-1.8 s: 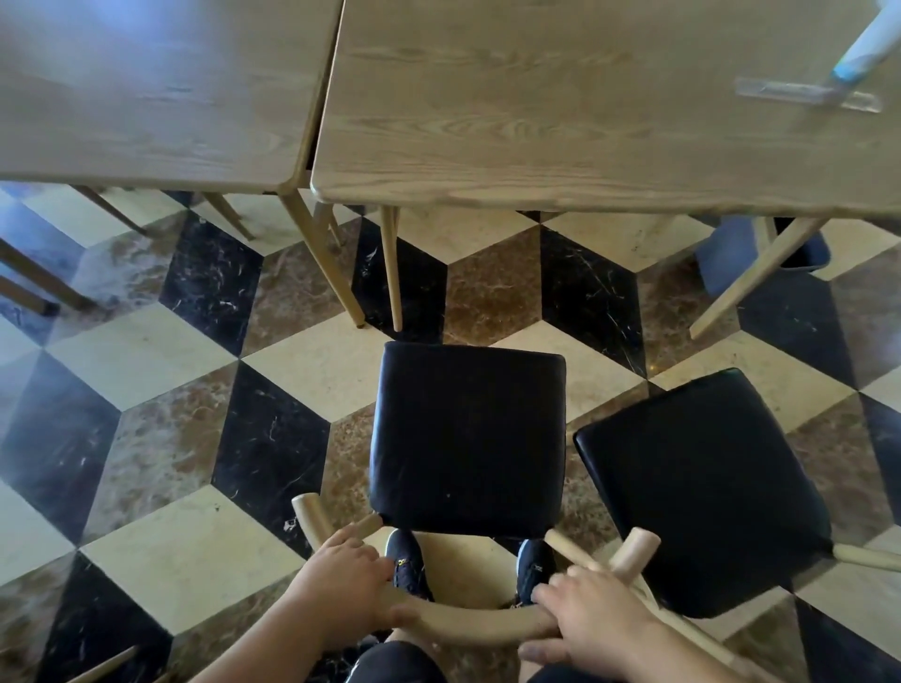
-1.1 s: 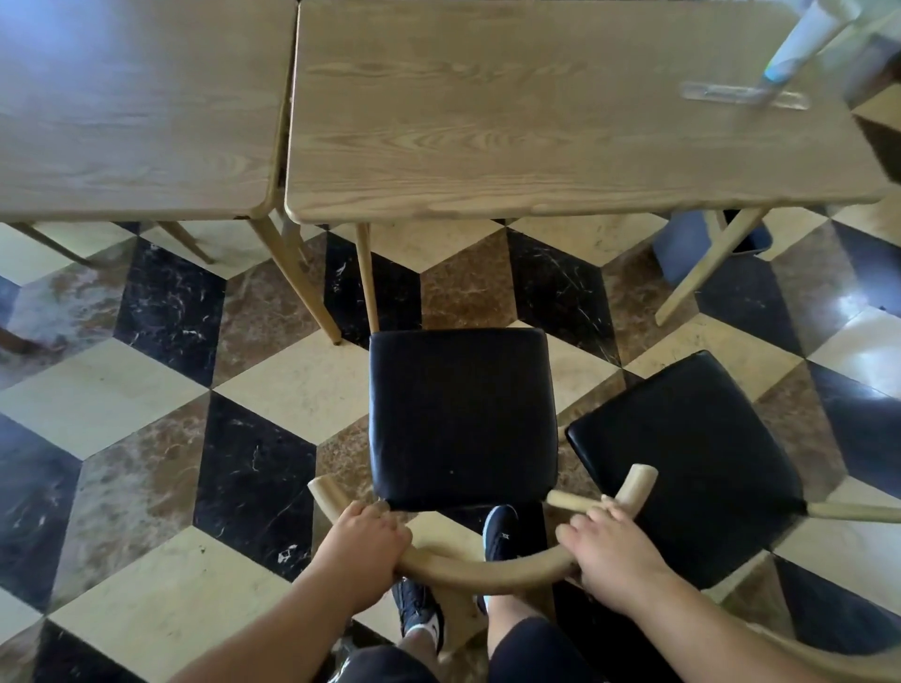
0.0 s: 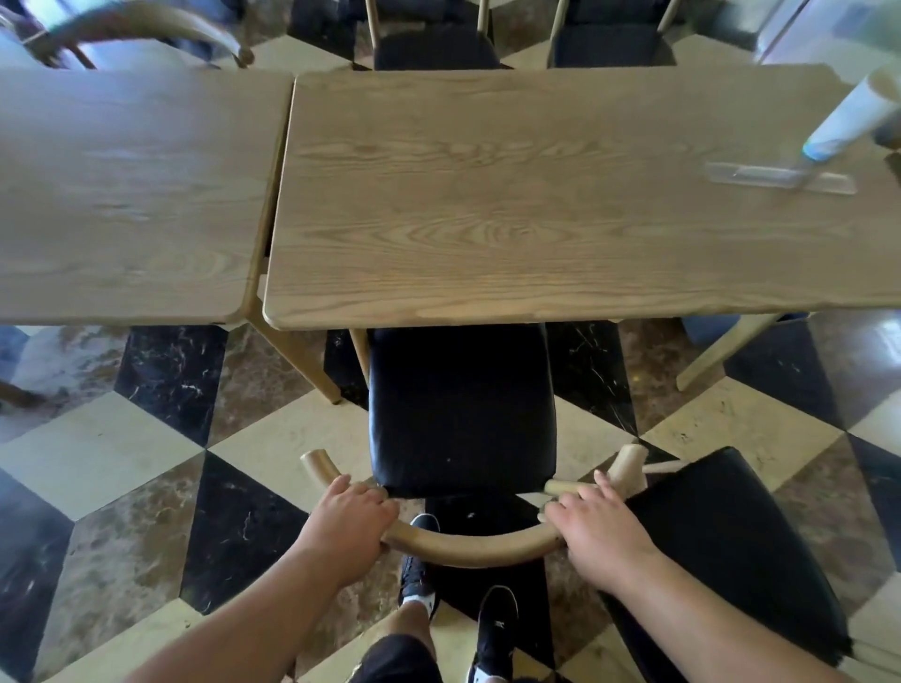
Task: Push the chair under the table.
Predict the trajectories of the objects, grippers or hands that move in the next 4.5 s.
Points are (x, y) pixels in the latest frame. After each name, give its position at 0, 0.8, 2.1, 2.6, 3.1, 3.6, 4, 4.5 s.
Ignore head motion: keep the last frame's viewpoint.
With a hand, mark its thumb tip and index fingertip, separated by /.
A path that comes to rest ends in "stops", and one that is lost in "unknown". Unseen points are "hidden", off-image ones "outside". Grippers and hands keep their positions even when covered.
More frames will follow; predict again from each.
wooden chair with black seat: (462, 418) (457, 373) (474, 373) stops
wooden chair with black seat: (732, 556) (732, 556) (732, 556) (725, 589) (702, 474) (701, 396) (721, 375) (729, 362)
left hand: (392, 532)/(399, 506) (394, 427)/(396, 408) outside outside outside/(840, 652) (777, 509)/(759, 485) (764, 443)/(743, 423) (742, 406)/(725, 388)
right hand: (575, 526)/(550, 506) (559, 421)/(545, 406) outside outside outside (856, 531)/(863, 505) (837, 464)/(844, 440) (812, 428)/(820, 405)

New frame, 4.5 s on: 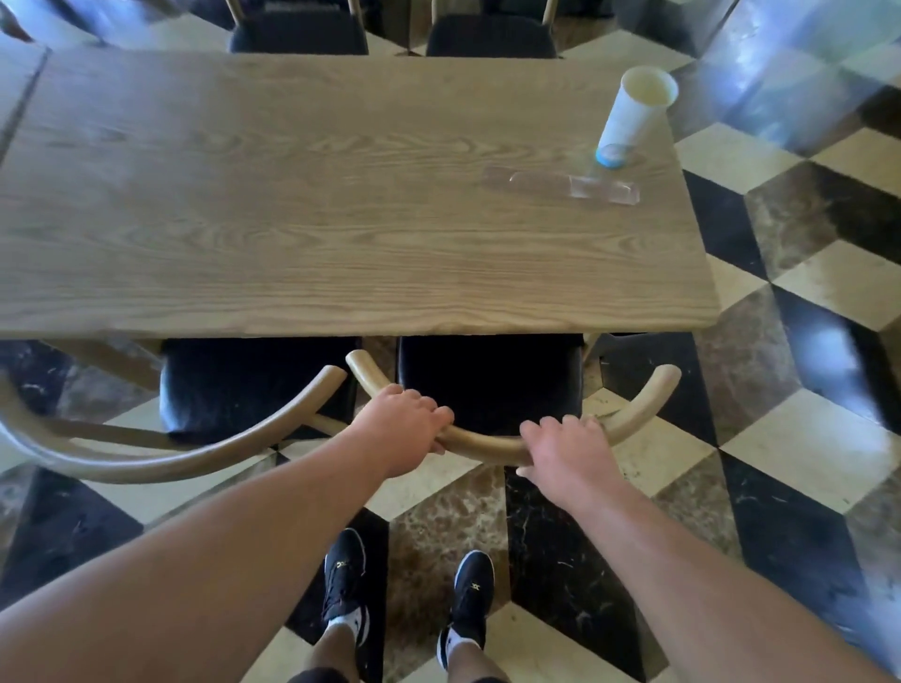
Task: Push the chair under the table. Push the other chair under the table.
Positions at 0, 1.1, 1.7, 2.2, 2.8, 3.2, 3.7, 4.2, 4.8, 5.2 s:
wooden chair with black seat: (490, 384) (414, 371) hidden hidden hidden hidden hidden hidden hidden hidden
left hand: (445, 439)/(443, 417) (317, 371)/(317, 335) unknown
right hand: (516, 465)/(533, 440) (398, 385)/(431, 339) unknown

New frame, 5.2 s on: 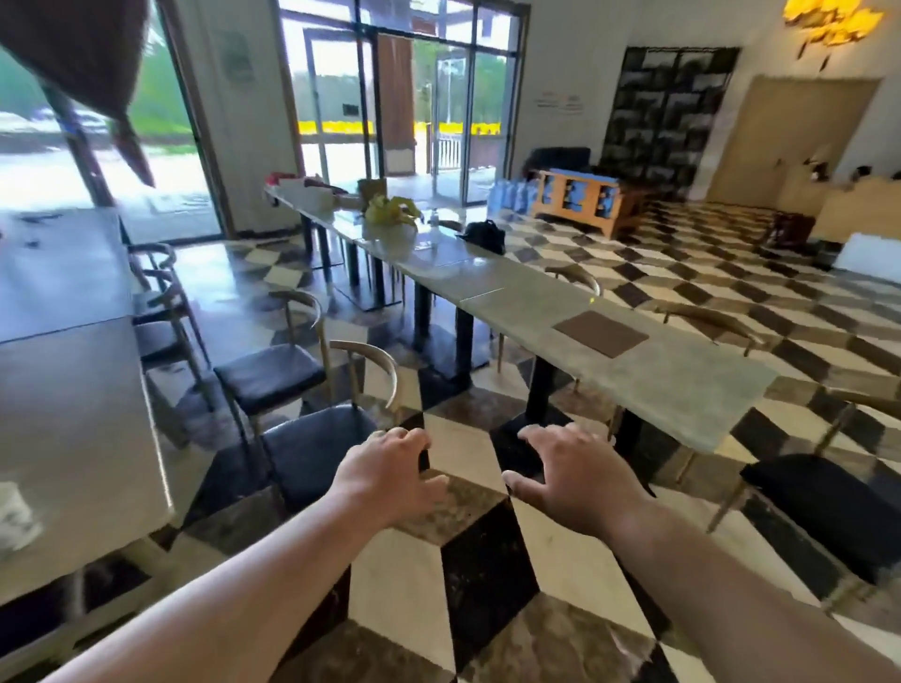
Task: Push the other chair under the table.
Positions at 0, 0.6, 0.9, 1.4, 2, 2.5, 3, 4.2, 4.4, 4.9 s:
wooden chair with black seat: (318, 451) (318, 451) (318, 451) (318, 451) (318, 451) (318, 451) (335, 439) (272, 465) (254, 471) (238, 472)
left hand: (452, 471)/(431, 433) (437, 320)/(421, 308) (440, 305)/(430, 298) (426, 274)/(413, 271) (392, 286)/(379, 287) (370, 335)/(361, 346) (396, 369)/(386, 374) (330, 404)/(323, 411) (314, 408)/(307, 415) (300, 404)/(294, 412)
right hand: (505, 468)/(522, 431) (481, 305)/(491, 297) (474, 292)/(477, 283) (457, 260)/(456, 254) (408, 263)/(401, 258) (364, 307)/(349, 312) (375, 345)/(367, 354) (300, 362)/(300, 371) (283, 366)/(282, 375) (262, 365)/(259, 376)

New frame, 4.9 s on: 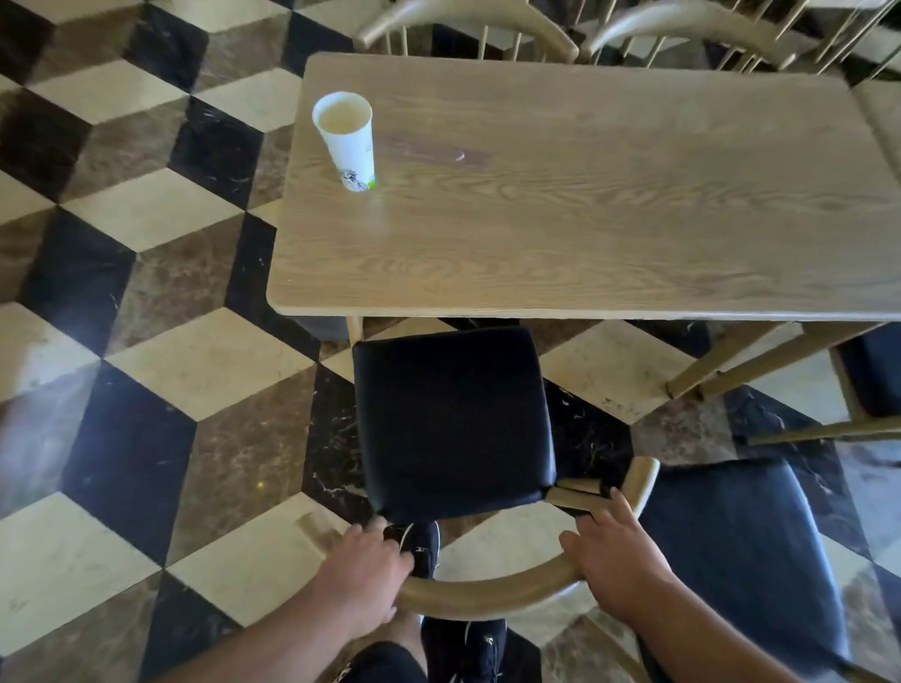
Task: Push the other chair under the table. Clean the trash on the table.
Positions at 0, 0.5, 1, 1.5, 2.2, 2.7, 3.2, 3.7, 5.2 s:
wooden chair with black seat: (455, 430) (465, 402) (453, 373) (455, 360) (455, 360) (455, 360) (455, 360) (455, 360) (477, 372)
wooden chair with black seat: (746, 563) (746, 563) (746, 563) (746, 563) (718, 575) (715, 553) (695, 476) (699, 406) (708, 365)
left hand: (391, 587)/(387, 562) (389, 512)/(387, 491) (382, 428)/(382, 403) (624, 484)/(618, 459) outside outside (818, 669)/(792, 636) (779, 527)/(760, 503) (581, 407)/(572, 379)
right hand: (596, 552)/(575, 532) (587, 514)/(561, 493) (557, 423)/(538, 401) (687, 509)/(685, 479) outside outside outside (894, 529)/(867, 509) (704, 418)/(695, 392)

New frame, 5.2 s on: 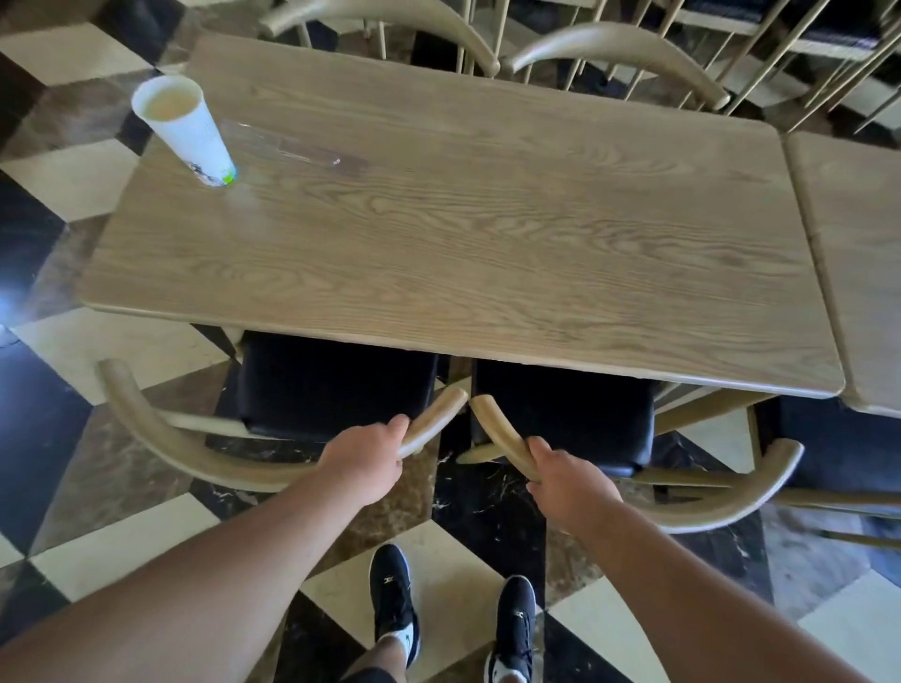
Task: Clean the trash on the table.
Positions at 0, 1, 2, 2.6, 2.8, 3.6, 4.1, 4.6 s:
wooden chair with black seat: (335, 394) (269, 391) stops
wooden chair with black seat: (566, 418) (542, 423) stops
left hand: (396, 452)/(398, 419) outside outside outside outside outside outside (210, 68)/(271, 77)
right hand: (531, 480)/(531, 448) outside/(25, 367) outside outside outside outside outside (219, 23)/(254, 49)

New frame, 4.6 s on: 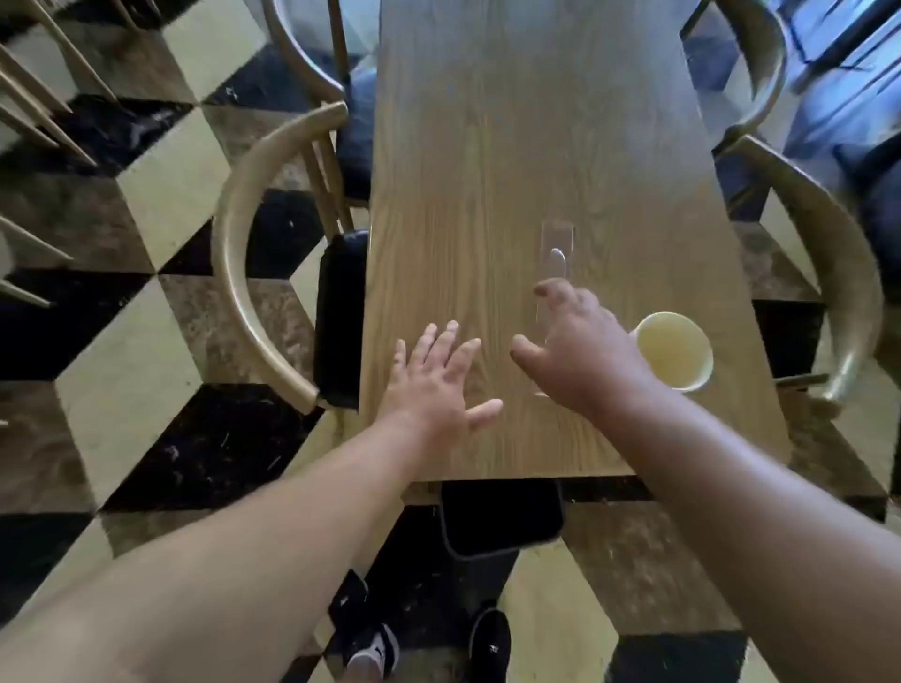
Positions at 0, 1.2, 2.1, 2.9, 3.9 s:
clear plastic wrapper: (556, 282) (523, 410) hidden hidden hidden
white paper cup: (667, 353) (667, 353) (667, 353) (569, 367) hidden
right hand: (515, 335)/(541, 287) (513, 448)/(535, 451) (521, 512)/(514, 508) (534, 400)/(581, 356) (513, 532)/(509, 506)

